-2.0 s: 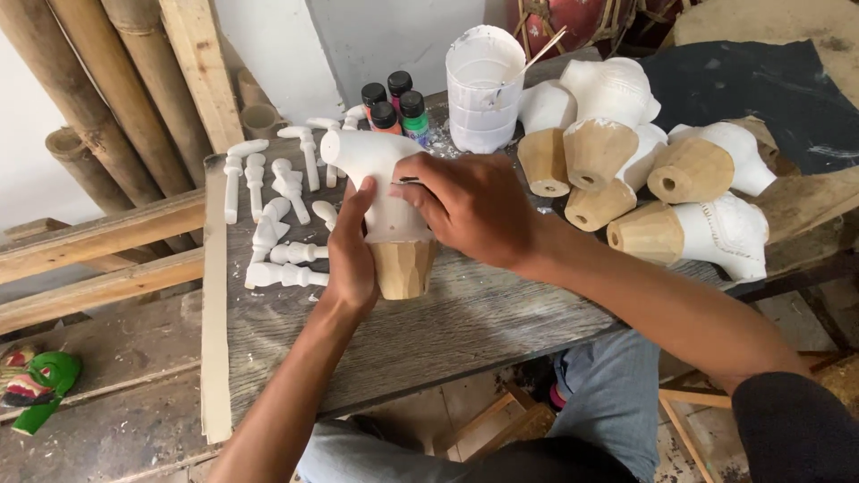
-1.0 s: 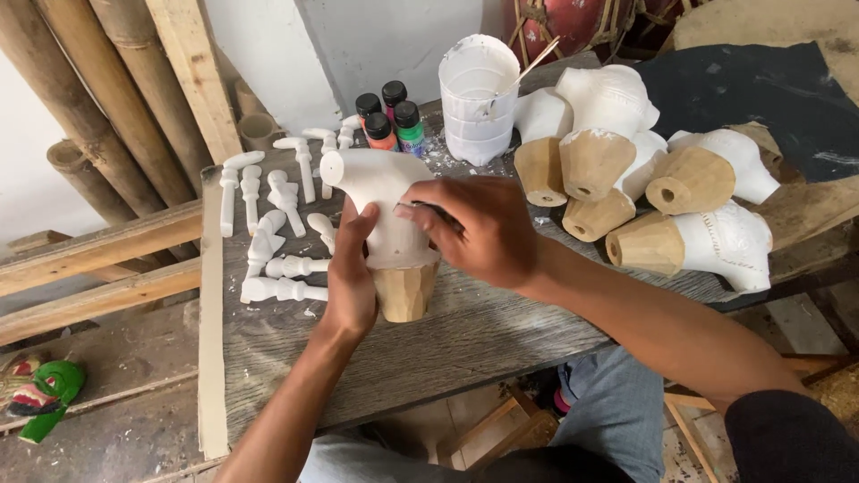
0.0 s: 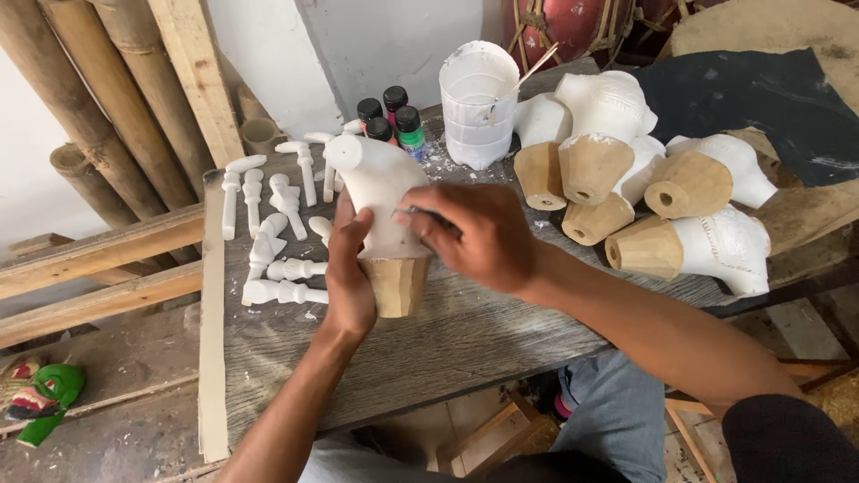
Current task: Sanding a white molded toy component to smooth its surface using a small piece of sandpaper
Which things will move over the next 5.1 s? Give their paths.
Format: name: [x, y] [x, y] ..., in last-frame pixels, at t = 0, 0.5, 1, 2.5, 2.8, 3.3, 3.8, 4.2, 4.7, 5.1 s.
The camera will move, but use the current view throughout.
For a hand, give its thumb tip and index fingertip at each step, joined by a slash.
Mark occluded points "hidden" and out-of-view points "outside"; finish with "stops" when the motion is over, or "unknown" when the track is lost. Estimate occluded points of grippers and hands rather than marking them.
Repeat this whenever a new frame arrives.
white puppet torso with wooden base: [389, 223] [387, 219] [396, 224] [425, 236] [433, 241] [428, 245] [439, 250] [433, 246] [433, 249] [418, 239]
small folded gray sandpaper: [429, 216] [416, 220] [429, 205] [437, 199] [456, 192] [456, 198] [463, 198] [461, 178] [451, 192] [435, 210]
left hand: [378, 207]/[372, 159] [375, 211]/[345, 157] [380, 225]/[352, 153] [420, 230]/[397, 157] [420, 236]/[405, 163] [419, 240]/[410, 162] [429, 246]/[424, 166] [423, 240]/[421, 164] [426, 245]/[417, 164] [423, 235]/[395, 162]
right hand: [409, 212]/[400, 205] [402, 223]/[394, 208] [428, 205]/[417, 193] [428, 183]/[452, 199] [428, 187]/[460, 193] [432, 205]/[460, 192] [441, 199]/[473, 200] [430, 184]/[462, 176] [433, 189]/[473, 193] [417, 204]/[459, 208]

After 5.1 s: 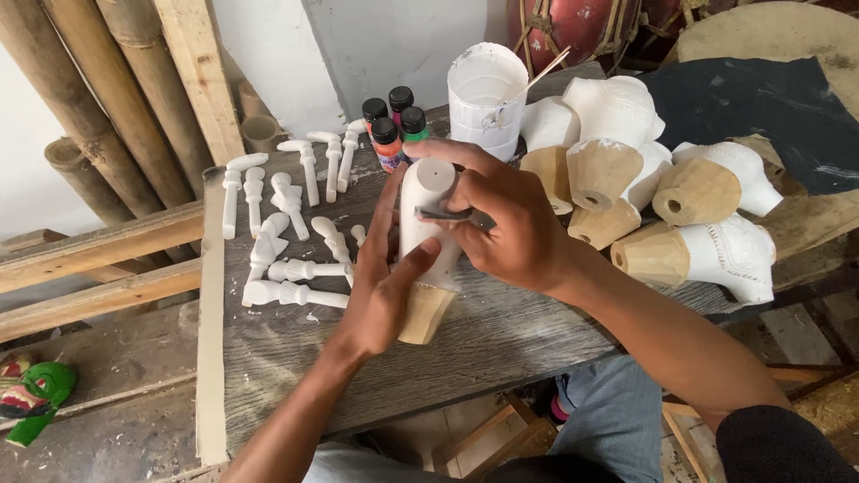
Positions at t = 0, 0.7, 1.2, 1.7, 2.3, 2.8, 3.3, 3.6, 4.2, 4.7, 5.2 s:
white puppet torso with wooden base: [427, 244] [430, 260] [406, 240] [422, 241] [415, 244] [411, 242] [413, 234] [383, 226] [383, 225] [395, 223] [394, 219]
small folded gray sandpaper: [446, 215] [459, 219] [443, 249] [449, 229] [459, 197] [449, 220] [457, 191] [454, 202] [414, 238] [434, 204] [413, 235]
left hand: [432, 240]/[403, 165] [407, 228]/[389, 169] [379, 221]/[384, 176] [408, 229]/[367, 178] [420, 235]/[362, 176] [391, 219]/[356, 171] [416, 231]/[413, 193] [356, 210]/[363, 172] [349, 201]/[363, 172] [372, 213]/[369, 163] [359, 212]/[371, 163]
right hand: [427, 208]/[471, 213] [436, 214]/[475, 217] [415, 245]/[446, 246] [447, 214]/[468, 223] [447, 198]/[480, 192] [422, 222]/[454, 213] [440, 191]/[473, 190] [434, 200]/[446, 198] [401, 247]/[413, 232] [424, 209]/[436, 202] [405, 239]/[414, 239]

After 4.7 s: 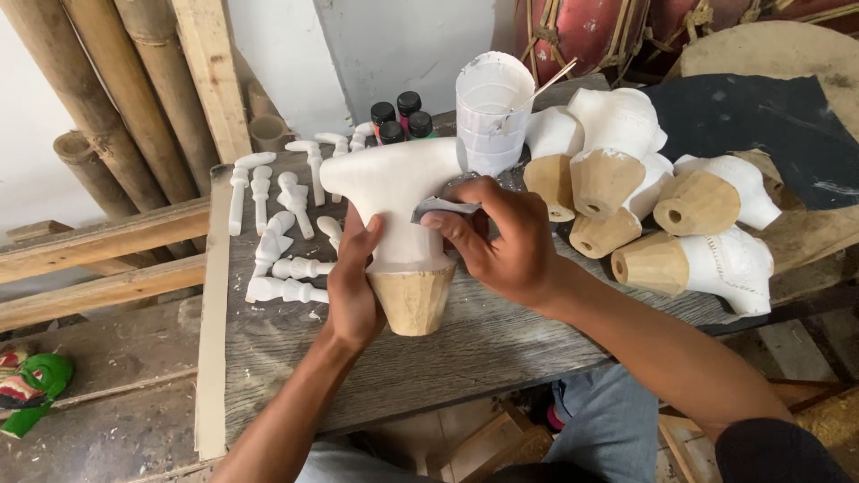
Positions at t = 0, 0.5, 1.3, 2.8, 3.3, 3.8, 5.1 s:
small folded gray sandpaper: [443, 208] [422, 237] [421, 251] [426, 223] [415, 239] [420, 225] [419, 235]
left hand: [383, 214]/[379, 166] [371, 212]/[382, 166] [369, 218]/[383, 175] [401, 211]/[406, 174] [398, 210]/[401, 172] [396, 205]/[395, 170] [396, 197]/[390, 167]
right hand: [432, 213]/[444, 205] [413, 241]/[423, 241] [412, 252]/[436, 252] [419, 227]/[442, 234] [408, 240]/[423, 243] [418, 231]/[445, 236] [413, 235]/[436, 245]

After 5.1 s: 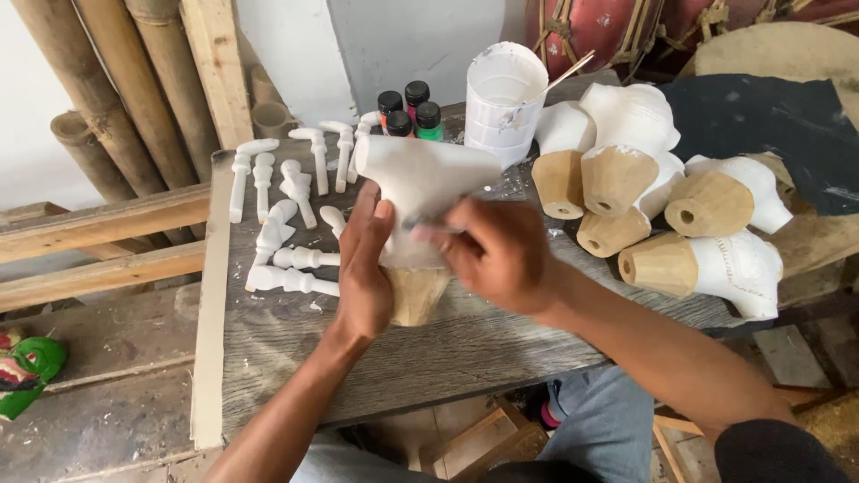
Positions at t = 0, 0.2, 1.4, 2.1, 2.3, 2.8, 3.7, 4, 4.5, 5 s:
small folded gray sandpaper: [428, 225] [453, 189] [447, 206] [440, 215] [428, 249] [444, 218] [430, 239] [443, 219] [420, 251] [440, 215]
left hand: [407, 186]/[399, 155] [404, 182]/[394, 154] [417, 191]/[425, 158] [410, 198]/[422, 162] [407, 198]/[419, 160] [409, 197]/[424, 159] [393, 201]/[411, 165] [388, 202]/[410, 163] [381, 201]/[404, 162] [389, 204]/[420, 164]
right hand: [422, 225]/[445, 237] [444, 195]/[463, 204] [441, 206]/[464, 217] [451, 211]/[458, 233] [428, 241]/[442, 261] [449, 218]/[457, 238] [435, 235]/[445, 254] [451, 217]/[459, 236] [425, 241]/[439, 256] [435, 216]/[450, 230]

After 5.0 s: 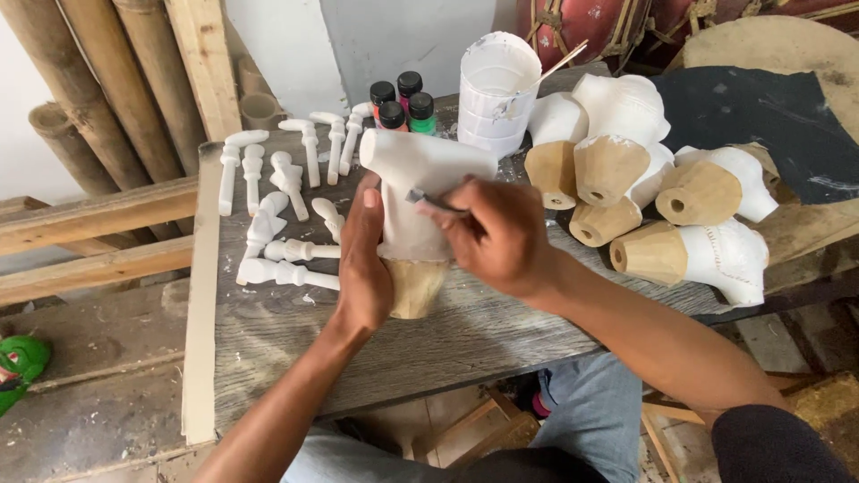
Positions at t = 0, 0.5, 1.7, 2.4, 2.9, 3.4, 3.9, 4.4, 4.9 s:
small folded gray sandpaper: [434, 203] [410, 222] [416, 203] [437, 188] [426, 197] [409, 231] [434, 192] [414, 209] [404, 233]
left hand: [382, 190]/[413, 152] [366, 190]/[407, 153] [374, 193]/[388, 161] [386, 192]/[398, 164] [388, 191]/[401, 160] [382, 187]/[397, 159] [367, 194]/[389, 161] [368, 190]/[393, 153] [374, 183]/[405, 149]
right hand: [428, 203]/[443, 218] [415, 219]/[431, 236] [414, 204]/[435, 221] [428, 195]/[452, 208] [412, 198]/[434, 211] [401, 230]/[423, 236] [422, 200]/[447, 209] [407, 204]/[423, 215] [404, 231]/[425, 232]

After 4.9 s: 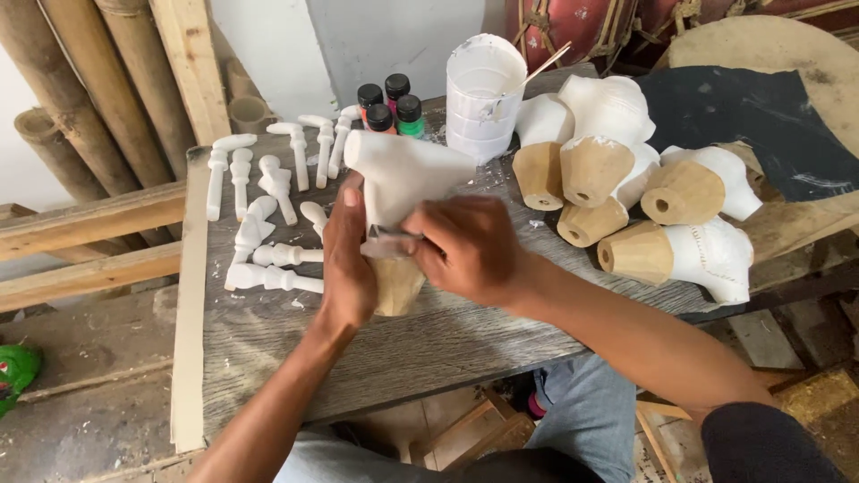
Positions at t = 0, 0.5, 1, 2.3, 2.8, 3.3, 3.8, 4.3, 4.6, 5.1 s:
white puppet torso with wooden base: [401, 208] [404, 211] [403, 210] [410, 215] [404, 214] [415, 214] [419, 220] stops
small folded gray sandpaper: [391, 239] [466, 156] [450, 167] [438, 187] [432, 196] [416, 228] [431, 207] [443, 191] [439, 183] [437, 192]
left hand: [358, 189]/[391, 155] [410, 208]/[392, 167] [444, 245]/[371, 154] [450, 253]/[387, 164] [452, 255]/[383, 167] [460, 257]/[396, 170] [459, 269]/[387, 163] [449, 266]/[380, 169] [449, 264]/[375, 169] [461, 261]/[388, 162]
right hand: [390, 236]/[412, 238] [458, 157]/[475, 160] [438, 176]/[453, 182] [435, 182]/[446, 212] [429, 199]/[440, 218] [408, 233]/[429, 248] [420, 225]/[451, 229] [426, 193]/[455, 221] [424, 187]/[459, 218] [425, 195]/[453, 225]

